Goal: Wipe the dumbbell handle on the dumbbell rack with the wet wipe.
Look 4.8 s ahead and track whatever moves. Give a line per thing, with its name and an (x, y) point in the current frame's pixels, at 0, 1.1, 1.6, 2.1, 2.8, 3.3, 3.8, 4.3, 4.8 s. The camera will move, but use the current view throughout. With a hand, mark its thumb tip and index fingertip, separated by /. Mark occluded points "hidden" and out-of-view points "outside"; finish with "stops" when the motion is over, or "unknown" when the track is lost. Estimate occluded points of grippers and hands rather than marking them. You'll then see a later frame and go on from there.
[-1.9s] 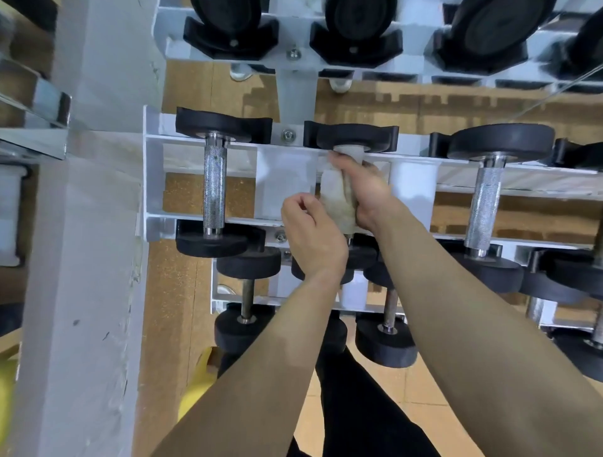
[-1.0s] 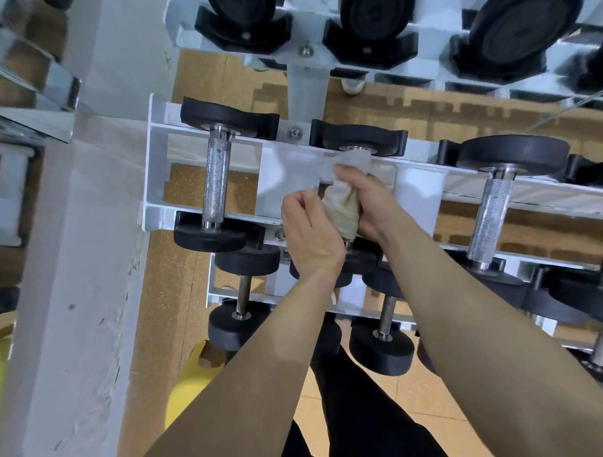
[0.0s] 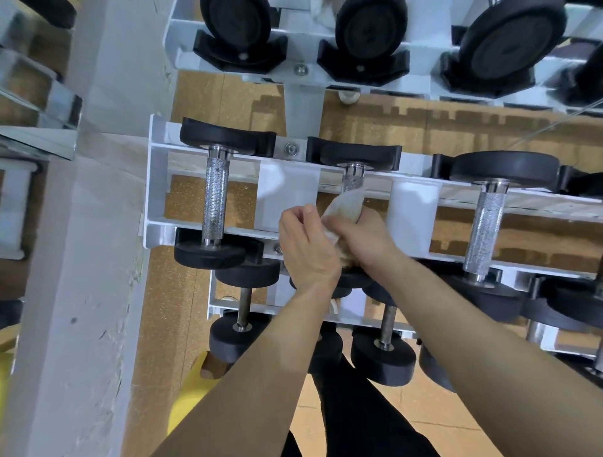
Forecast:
stained white wet wipe: (343, 212) (345, 207) (350, 226) (348, 202) (357, 203) (355, 213) (361, 212) (357, 221) (365, 210)
left hand: (308, 210)/(315, 218) (299, 212)/(308, 218) (330, 214)/(321, 207) (318, 183)/(307, 178) (377, 189)/(366, 188) (371, 214)/(355, 213) (375, 189)/(359, 187) (384, 216)/(366, 224) (373, 194)/(360, 186)
right hand: (325, 220)/(327, 219) (329, 200)/(345, 203) (382, 204)/(368, 204) (379, 215)/(392, 202) (393, 228)/(391, 219) (402, 232)/(395, 222) (398, 233)/(389, 222) stops

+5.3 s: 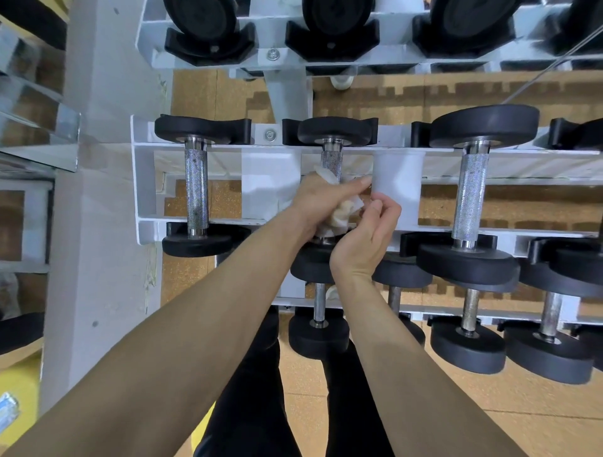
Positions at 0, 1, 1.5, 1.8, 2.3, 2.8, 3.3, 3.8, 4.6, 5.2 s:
stained white wet wipe: (341, 209) (329, 206) (332, 197) (331, 167) (317, 185) (329, 192) (320, 207) (318, 196) (321, 180) (326, 201)
left hand: (371, 178)/(355, 192) (317, 199)/(315, 191) (314, 186)/(316, 180) (312, 160)/(309, 161) (296, 204)/(300, 199) (283, 196)/(296, 200) (281, 194)/(294, 201) (278, 194)/(293, 201) (277, 192)/(291, 200) (295, 176)/(292, 179)
right hand: (379, 205)/(370, 196) (348, 218)/(346, 204) (358, 199)/(347, 193) (358, 168)/(348, 158) (303, 143)/(303, 158) (308, 205)/(321, 207) (302, 187)/(308, 192) (300, 149)/(309, 154) (299, 168)/(313, 173) (342, 157)/(314, 169)

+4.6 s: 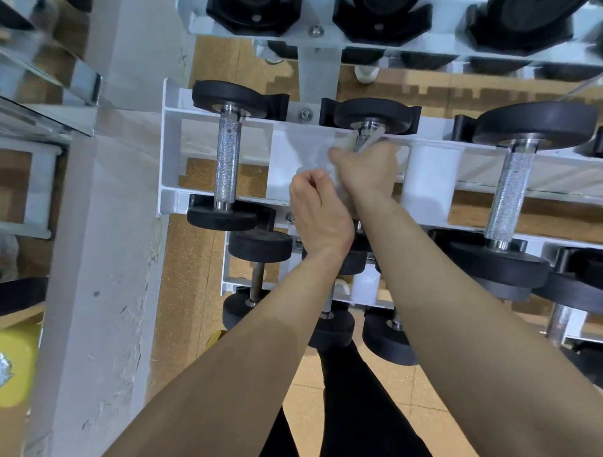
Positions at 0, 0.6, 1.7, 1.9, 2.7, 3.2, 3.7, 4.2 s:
stained white wet wipe: (356, 165) (360, 186) (363, 172) (374, 162) (359, 184) (367, 180) (341, 200) (448, 217)
left hand: (313, 172)/(324, 182) (332, 158)/(325, 162) (369, 180)/(357, 175) (392, 166)/(390, 170) (373, 203)/(347, 186) (374, 164)/(368, 177) (329, 210)/(348, 211) (440, 168)/(468, 180)
right hand: (334, 150)/(348, 157) (384, 142)/(351, 152) (390, 190)/(387, 170) (396, 201)/(399, 186) (406, 201)/(400, 192) (401, 198)/(394, 193) (406, 196)/(394, 190) (513, 179)/(479, 198)

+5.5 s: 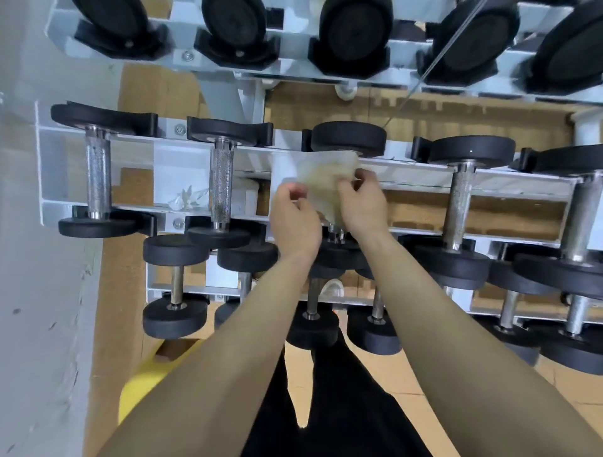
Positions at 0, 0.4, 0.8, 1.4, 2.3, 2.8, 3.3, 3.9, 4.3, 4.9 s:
stained white wet wipe: (325, 181) (330, 181) (334, 192) (335, 198) (345, 225) (371, 211) (348, 212) (335, 197) (341, 189) (354, 190)
left hand: (297, 203)/(306, 192) (302, 198)/(307, 195) (299, 194)/(302, 195) (302, 192)/(306, 195) (327, 199)/(324, 196) (336, 196)/(332, 185) (334, 213)/(341, 208) (301, 157)/(291, 184) (295, 150)/(297, 163) (377, 168)/(356, 177)
right hand: (340, 177)/(347, 175) (323, 159)/(319, 164) (322, 200)/(327, 202) (318, 203)/(322, 207) (326, 214)/(332, 211) (383, 225)/(365, 197) (355, 200)/(356, 198) (363, 193)/(358, 204) (385, 170)/(378, 191) (391, 200)/(385, 197)

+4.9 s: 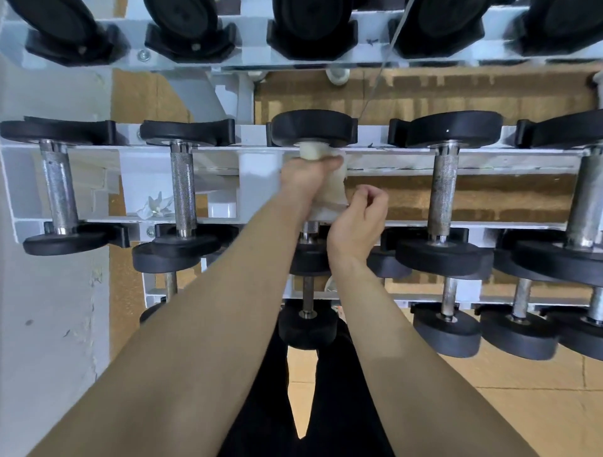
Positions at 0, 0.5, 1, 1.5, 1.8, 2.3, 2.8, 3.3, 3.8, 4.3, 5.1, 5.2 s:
stained white wet wipe: (326, 184) (317, 175) (296, 200) (289, 204) (303, 201) (305, 198) (304, 203) (295, 191) (309, 211) (295, 211) (311, 213) (311, 213)
left hand: (347, 157)/(327, 168) (338, 171)/(330, 175) (282, 210)/(292, 216) (303, 221)/(289, 199) (272, 208)/(269, 191) (284, 189)/(296, 205) (282, 197)/(288, 194) (260, 214)/(263, 210) (276, 202)/(284, 201) (301, 200)/(299, 201) (267, 198)/(269, 178) (259, 196)/(253, 177)
right hand: (364, 192)/(357, 189) (367, 192)/(358, 189) (364, 188)/(356, 186) (328, 196)/(321, 191) (339, 204)/(338, 190) (307, 212)/(288, 204) (286, 204)/(309, 187) (282, 159)/(294, 167) (300, 226)/(304, 218) (307, 202)/(293, 206) (353, 204)/(353, 182) (360, 203)/(366, 175)

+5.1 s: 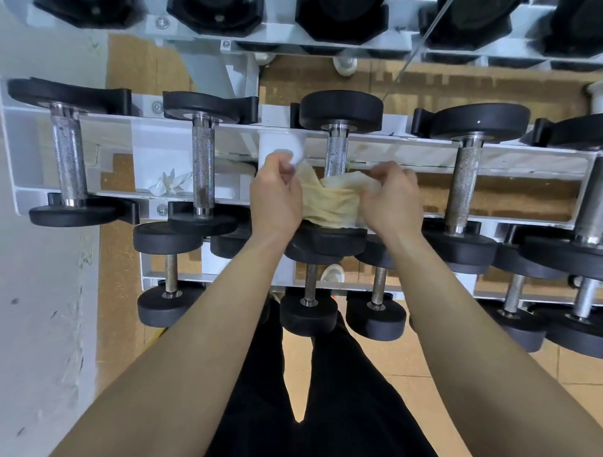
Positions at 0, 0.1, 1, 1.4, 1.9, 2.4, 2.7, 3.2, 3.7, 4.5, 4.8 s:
stained white wet wipe: (332, 198) (334, 197) (346, 171) (344, 182) (339, 176) (323, 202) (327, 215) (401, 239) (487, 229) (465, 173) (455, 176)
left hand: (289, 181)/(292, 160) (284, 177)/(280, 157) (364, 152)/(352, 152) (364, 185)/(342, 181) (365, 187)/(343, 187) (315, 221)/(318, 224) (332, 220)/(330, 225) (384, 223)/(392, 205) (450, 202)/(451, 204) (430, 192)/(428, 164) (410, 187)/(418, 167)
right hand: (374, 191)/(374, 170) (382, 190)/(390, 163) (378, 191)/(374, 185) (376, 190)/(371, 184) (373, 188)/(365, 185) (375, 186)/(363, 185) (375, 184)/(363, 179) (410, 256)/(412, 229) (533, 226)/(513, 216) (529, 142)/(509, 151) (527, 163)/(536, 155)

